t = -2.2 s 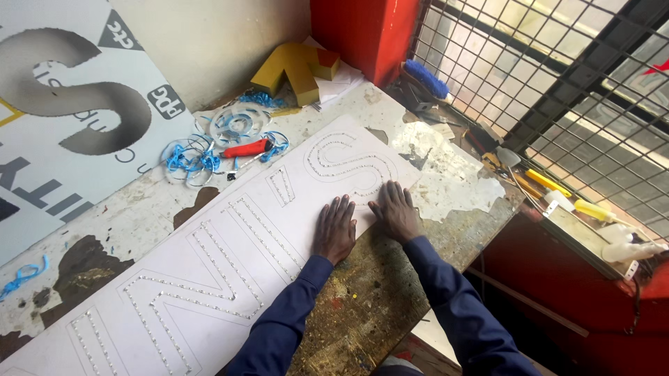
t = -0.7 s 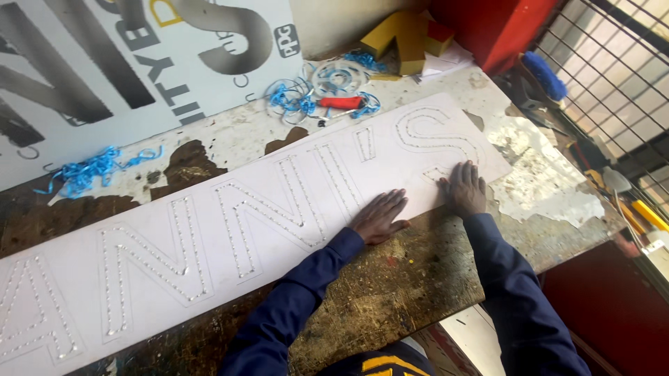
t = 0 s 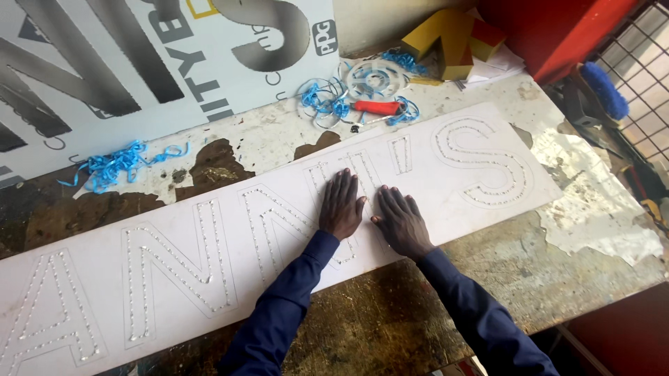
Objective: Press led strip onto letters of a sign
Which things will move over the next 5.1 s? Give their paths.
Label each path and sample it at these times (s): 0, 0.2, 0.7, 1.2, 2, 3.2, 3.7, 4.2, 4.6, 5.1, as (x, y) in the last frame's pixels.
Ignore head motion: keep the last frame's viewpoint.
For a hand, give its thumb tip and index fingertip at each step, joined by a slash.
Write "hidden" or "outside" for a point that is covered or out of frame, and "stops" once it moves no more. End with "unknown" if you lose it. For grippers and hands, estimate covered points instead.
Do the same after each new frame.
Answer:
left hand: (365, 197)/(355, 176) (364, 195)/(355, 175) (359, 192)/(354, 172) (362, 193)/(353, 173) (393, 243)/(367, 201) (372, 179)/(355, 153) (355, 165)/(354, 154) (314, 176)/(322, 159) (325, 189)/(325, 176) (340, 240)/(341, 217)
right hand: (370, 217)/(378, 193) (362, 202)/(370, 178) (352, 173)/(359, 152) (374, 199)/(367, 182) (383, 239)/(381, 209) (388, 235)/(383, 212) (382, 225)/(383, 210) (385, 225)/(387, 213) stops

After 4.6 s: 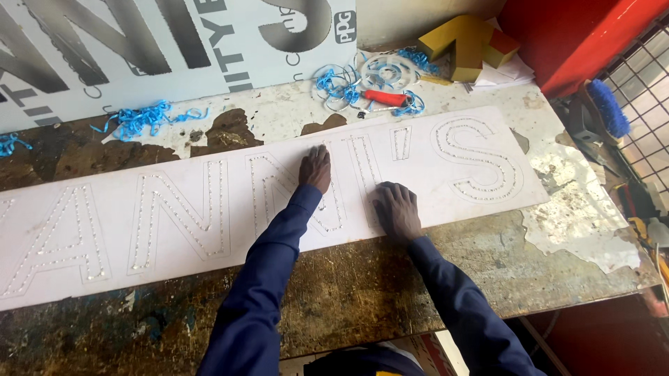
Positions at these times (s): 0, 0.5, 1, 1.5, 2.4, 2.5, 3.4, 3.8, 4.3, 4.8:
left hand: (325, 166)/(327, 153) (332, 212)/(335, 192) (332, 241)/(341, 218) (315, 237)/(330, 229) (313, 244)/(320, 225) (311, 244)/(315, 221) (279, 206)/(286, 190) (272, 199)/(274, 181) stops
right hand: (374, 202)/(377, 192) (374, 202)/(378, 193) (374, 205)/(377, 194) (330, 247)/(337, 220) (333, 249)/(326, 228) (336, 245)/(328, 227) (323, 246)/(323, 226) (313, 249)/(317, 224) (301, 236)/(306, 213) (315, 228)/(322, 209)

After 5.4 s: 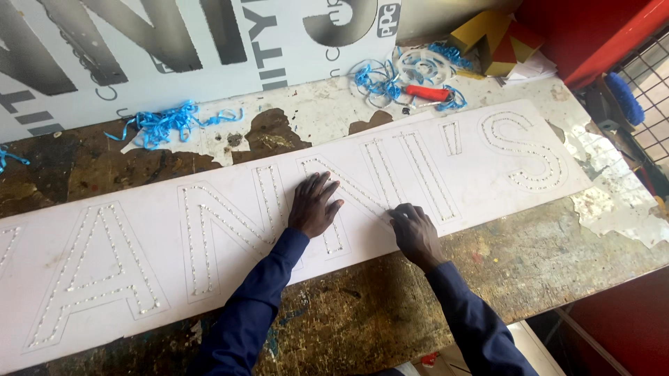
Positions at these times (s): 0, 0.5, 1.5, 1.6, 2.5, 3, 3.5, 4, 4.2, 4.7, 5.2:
left hand: (343, 201)/(339, 184) (343, 199)/(339, 182) (342, 182)/(330, 165) (340, 181)/(329, 166) (333, 181)/(335, 166) (329, 178)/(327, 164) (324, 173)/(317, 154) (344, 192)/(340, 170) (344, 191)/(335, 167) (334, 179)/(320, 163) (305, 169)/(307, 156)
right hand: (390, 222)/(389, 215) (397, 213)/(389, 211) (387, 233)/(387, 208) (387, 232)/(388, 209) (372, 230)/(375, 198) (344, 209)/(341, 176) (332, 203)/(334, 171) (345, 197)/(343, 179) (345, 196)/(343, 180) (344, 198)/(343, 179) (344, 185)/(340, 170)

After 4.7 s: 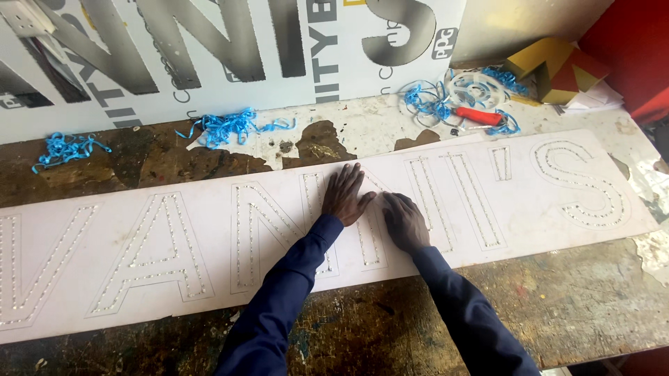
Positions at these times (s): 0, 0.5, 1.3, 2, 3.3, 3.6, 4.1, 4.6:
left hand: (377, 191)/(364, 174) (348, 178)/(351, 166) (341, 182)/(349, 174) (347, 190)/(350, 174) (369, 249)/(362, 228) (376, 258)/(363, 233) (375, 259)/(363, 232) (382, 261)/(363, 233)
right hand: (385, 210)/(385, 192) (385, 198)/(383, 183) (373, 194)/(355, 173) (375, 196)/(355, 175) (385, 232)/(364, 213) (392, 253)/(371, 234) (376, 255)/(382, 236) (380, 257)/(381, 241)

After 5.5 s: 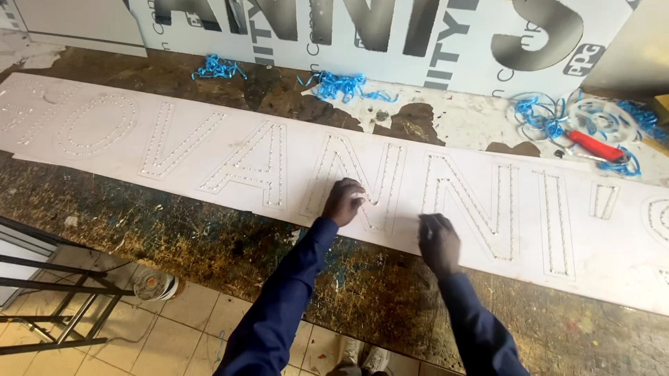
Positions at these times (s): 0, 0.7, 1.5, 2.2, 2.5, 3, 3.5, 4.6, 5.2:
left hand: (363, 199)/(364, 192) (361, 172)/(366, 167) (371, 201)/(375, 201) (367, 198)/(371, 200) (368, 199)/(370, 199) (364, 198)/(369, 200) (369, 194)/(371, 186) (374, 194)/(376, 180) (374, 194)/(377, 180)
right hand: (423, 224)/(417, 218) (374, 206)/(374, 203) (385, 202)/(382, 197) (376, 202)/(376, 198) (372, 202)/(370, 199) (376, 199)/(373, 198) (376, 199)/(372, 194) (377, 206)/(371, 201) (380, 203)/(381, 200)

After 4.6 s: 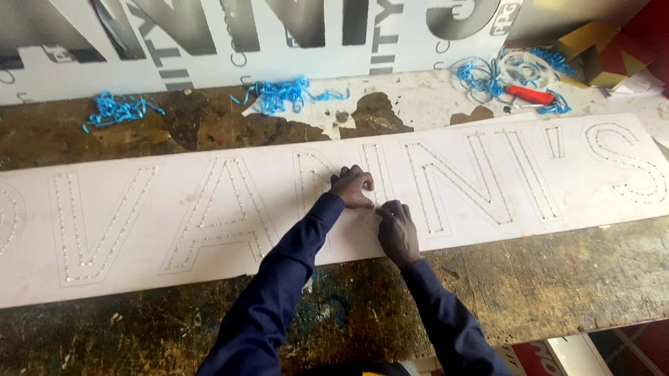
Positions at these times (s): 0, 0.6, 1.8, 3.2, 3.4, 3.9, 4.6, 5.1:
left hand: (373, 205)/(370, 190) (374, 205)/(371, 190) (385, 208)/(373, 191) (388, 235)/(382, 200) (385, 211)/(377, 196) (371, 160)/(362, 143) (361, 148)/(360, 150) (363, 146)/(364, 143)
right hand: (384, 218)/(376, 215) (379, 211)/(378, 207) (403, 206)/(396, 197) (412, 258)/(394, 231) (400, 237)/(394, 229) (398, 225)/(398, 224) (398, 211)/(399, 213) (366, 178)/(366, 165)

